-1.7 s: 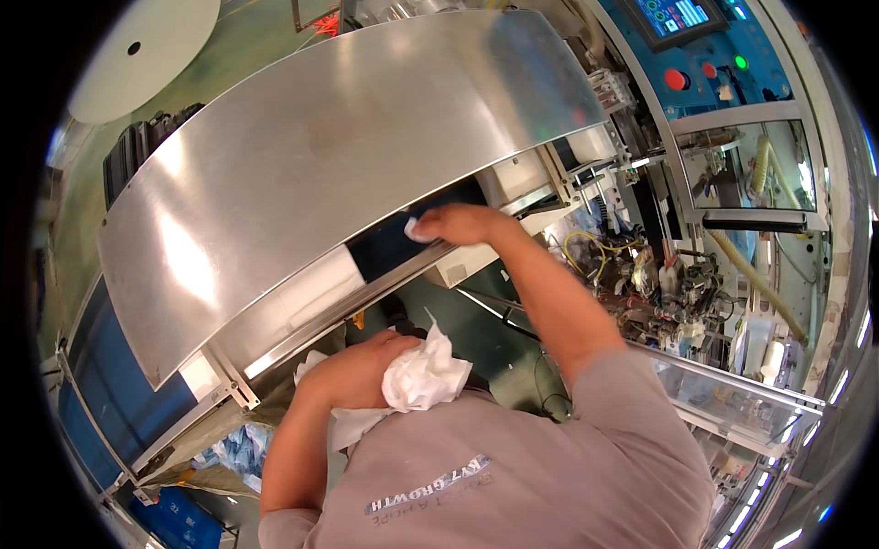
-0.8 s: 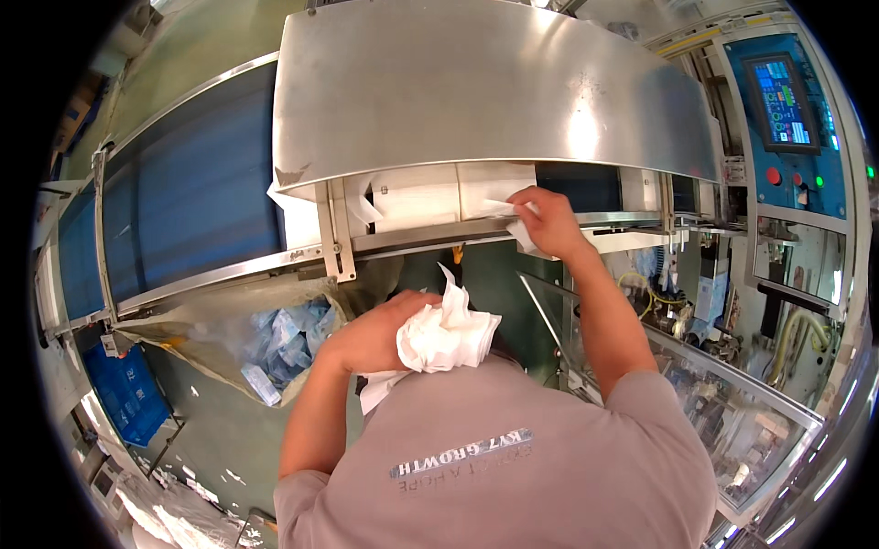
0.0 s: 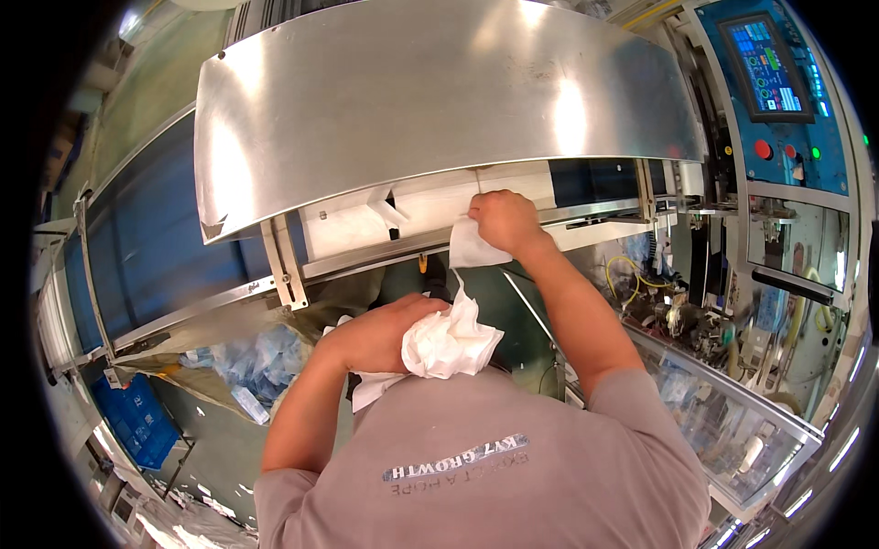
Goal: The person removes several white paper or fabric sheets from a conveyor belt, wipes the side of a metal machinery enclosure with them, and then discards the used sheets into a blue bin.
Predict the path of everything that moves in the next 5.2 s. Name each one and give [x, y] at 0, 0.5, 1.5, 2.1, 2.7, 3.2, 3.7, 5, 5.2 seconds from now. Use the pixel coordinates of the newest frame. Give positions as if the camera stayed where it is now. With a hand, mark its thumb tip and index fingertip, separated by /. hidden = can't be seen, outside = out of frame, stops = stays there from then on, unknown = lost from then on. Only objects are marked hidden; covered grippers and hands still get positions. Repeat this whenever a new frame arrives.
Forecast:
crumpled wad of white tissues: [448, 342] [439, 342] [427, 352] [456, 339] [463, 343] [468, 348] [466, 351] [288, 407] [287, 425]
small white tissue piece: [474, 244] [472, 255] [587, 227] [617, 221] [638, 214] [656, 220] [693, 193] hidden hidden
left hand: [426, 370]/[449, 310] [420, 373]/[436, 309] [408, 386]/[425, 322] [439, 371]/[455, 308] [443, 375]/[458, 314] [453, 378]/[465, 318] [452, 380]/[468, 319] [315, 418]/[278, 400] [313, 441]/[273, 438]
right hand: [475, 214]/[479, 211] [464, 224]/[454, 205] [562, 202]/[566, 194] [605, 192]/[608, 186] [638, 178]/[642, 178] [651, 186]/[652, 190] [711, 169]/[708, 177] [319, 383]/[309, 372] [295, 408]/[291, 415]

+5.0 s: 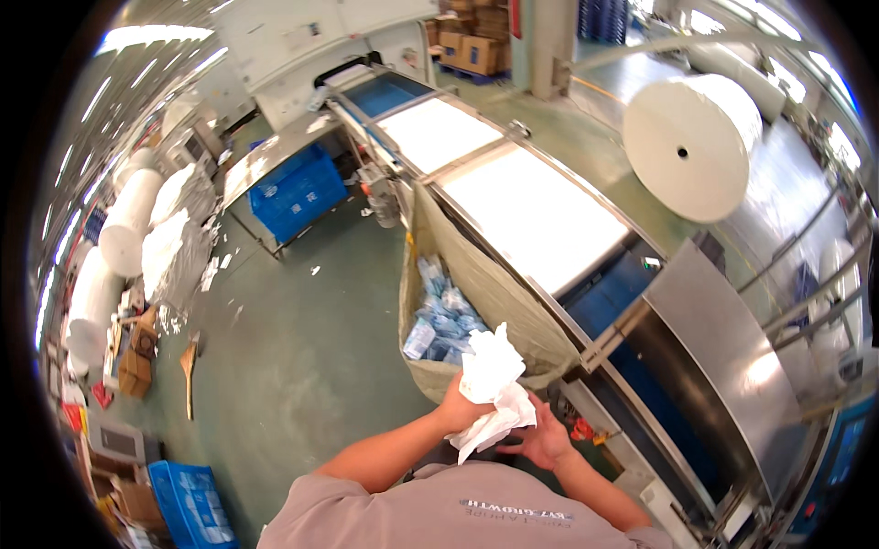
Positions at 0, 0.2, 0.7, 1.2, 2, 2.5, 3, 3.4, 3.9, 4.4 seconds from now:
crumpled wad of white tissues: [492, 382] [481, 384] [325, 346] [247, 334] [191, 297] [194, 248] [181, 234] [179, 226] [185, 199] [185, 187]
left hand: [501, 408]/[498, 371] [488, 411]/[476, 373] [326, 366]/[313, 342] [247, 343]/[236, 330] [192, 287]/[189, 287] [192, 251]/[197, 244] [185, 233]/[184, 229] [183, 225]/[183, 223] [185, 201]/[185, 197] [191, 189]/[188, 186]
right hand: [544, 401]/[520, 392] [500, 388]/[472, 386] [334, 356]/[334, 349] [257, 335]/[262, 345] [198, 293]/[198, 299] [195, 250]/[200, 250] [180, 232]/[185, 236] [177, 224]/[181, 227] [185, 198]/[191, 198] [182, 183]/[185, 189]

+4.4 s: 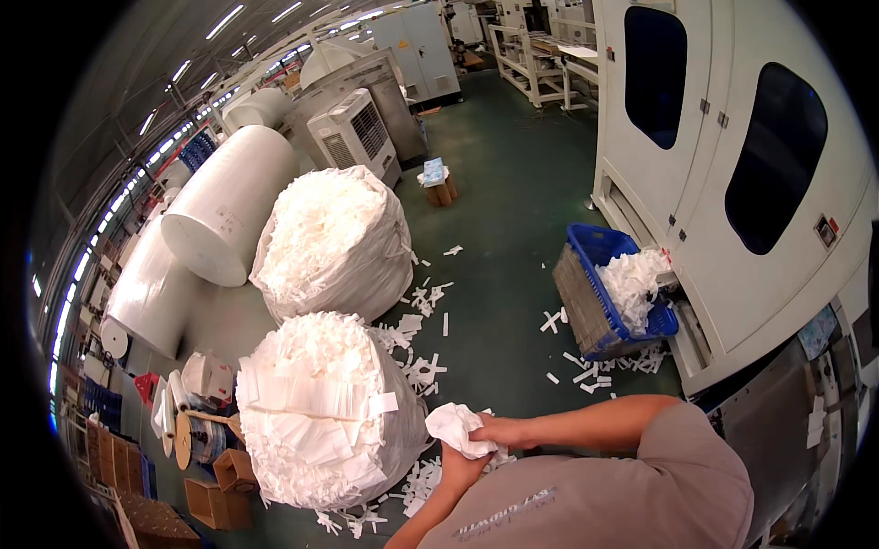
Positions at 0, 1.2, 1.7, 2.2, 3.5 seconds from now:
left hand: [496, 451]/[467, 418] [366, 228]/[368, 228] [399, 211]/[398, 214] [461, 175]/[460, 177] [501, 152]/[500, 156]
right hand: [464, 439]/[454, 426] [566, 275]/[572, 278] [536, 188]/[541, 190] [562, 246]/[562, 250] [522, 204]/[522, 211]

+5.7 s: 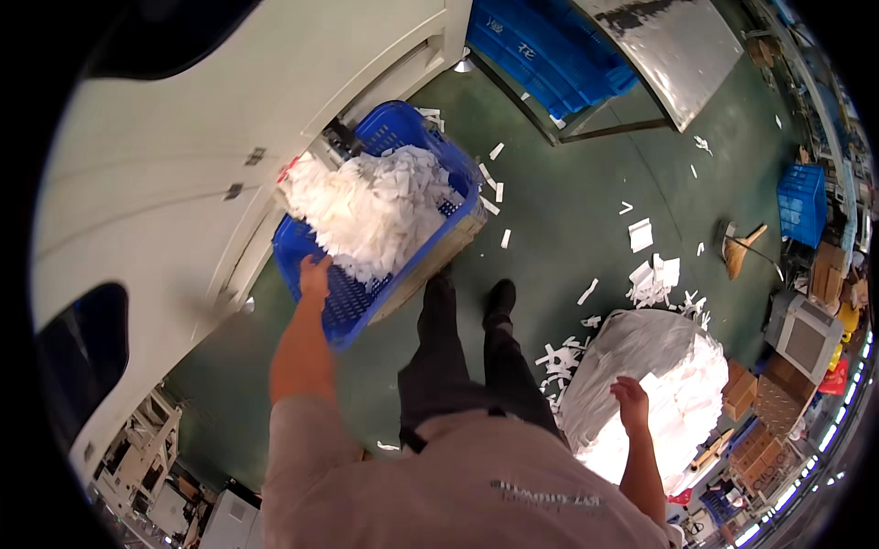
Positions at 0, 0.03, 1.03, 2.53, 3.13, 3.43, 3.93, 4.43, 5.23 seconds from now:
heap of white paper scraps: [371, 209] [371, 209] [382, 196] hidden hidden outside hidden hidden hidden
left hand: [330, 257]/[310, 256] [324, 249]/[303, 249] [394, 232]/[387, 237] [691, 55]/[670, 38] [691, 41]/[682, 42] outside outside outside unknown
right hand: [613, 384]/[614, 376] [611, 382]/[612, 374] [620, 408]/[617, 405] [745, 182]/[741, 184] [756, 108]/[754, 111] [749, 77]/[749, 81] outside unknown

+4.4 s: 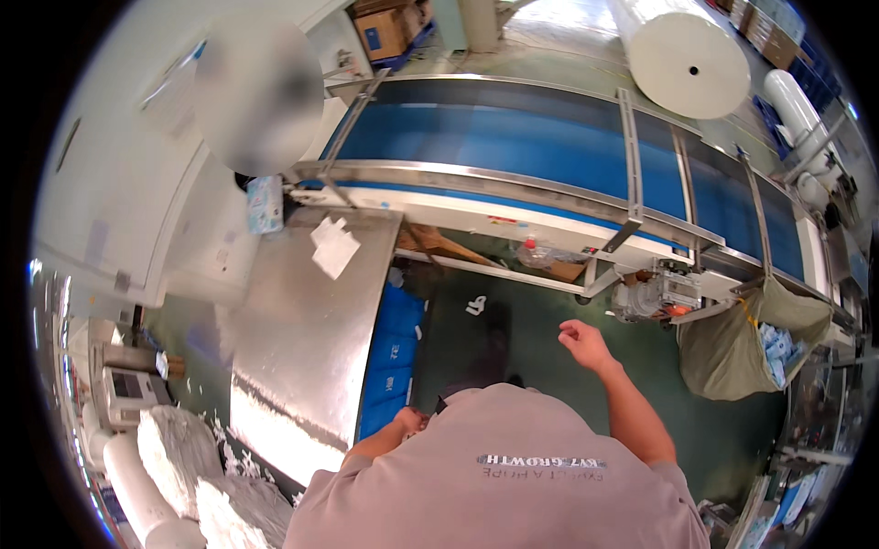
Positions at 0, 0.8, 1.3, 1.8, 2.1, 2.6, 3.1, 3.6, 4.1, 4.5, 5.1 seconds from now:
white tissue sheet: hidden hidden hidden hidden hidden hidden hidden hidden hidden [657, 217] [736, 236]
left hand: [430, 413]/[426, 416] [544, 184]/[536, 169] [539, 182]/[528, 167] [538, 181]/[528, 169] [536, 180]/[529, 166] [538, 179]/[534, 168] [483, 185]/[511, 169] [549, 186]/[578, 174] [608, 200]/[628, 188] [637, 211]/[651, 194] [606, 199]/[614, 179]
right hand: [565, 339]/[567, 328] [630, 224]/[629, 222] [614, 195]/[613, 193] [616, 193]/[616, 190] [616, 193]/[616, 190] [618, 194]/[617, 190] [632, 194]/[629, 187] [627, 194]/[624, 185] [611, 211]/[620, 205] [657, 225]/[663, 225] [764, 231]/[764, 232]

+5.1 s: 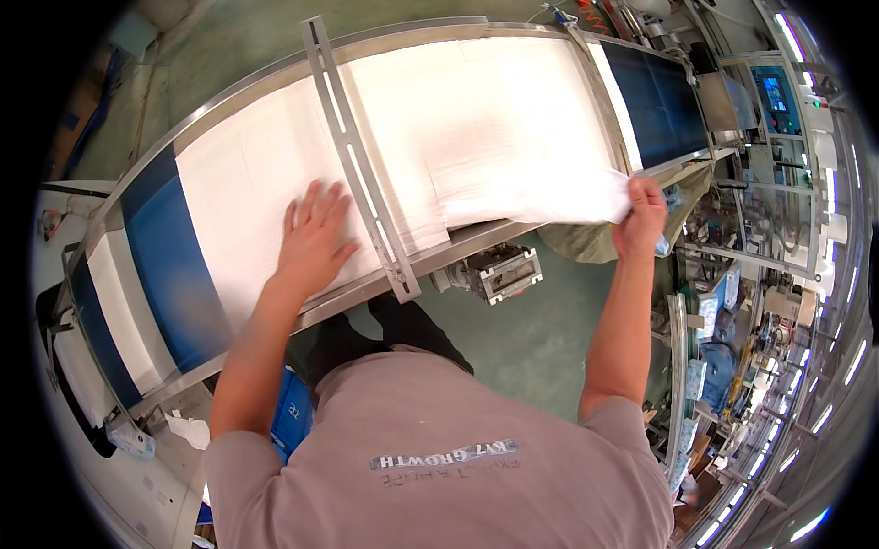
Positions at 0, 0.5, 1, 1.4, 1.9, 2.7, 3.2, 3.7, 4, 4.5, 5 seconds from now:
white tissue sheet: [570, 199] [572, 224] [524, 221] [429, 251] [466, 256] [507, 248] [526, 247] [478, 254] [419, 279] [386, 288] [372, 304]
left hand: [347, 246]/[343, 202] [318, 281]/[311, 251] [314, 324]/[310, 314] [265, 340]/[260, 333] [280, 329]/[278, 317] [385, 244]/[398, 208] [341, 270]/[339, 247] [332, 292]/[319, 287] [307, 317]/[297, 304] [235, 324]/[230, 323] [228, 326]/[220, 322]
right hand: [621, 183]/[620, 187] [587, 188]/[590, 180] [540, 201]/[549, 205] [447, 223]/[428, 216] [471, 245]/[456, 235] [483, 221]/[457, 205] [500, 220]/[497, 223] [465, 217]/[453, 209] [356, 273]/[347, 271] [358, 252]/[354, 250] [345, 265]/[341, 264]

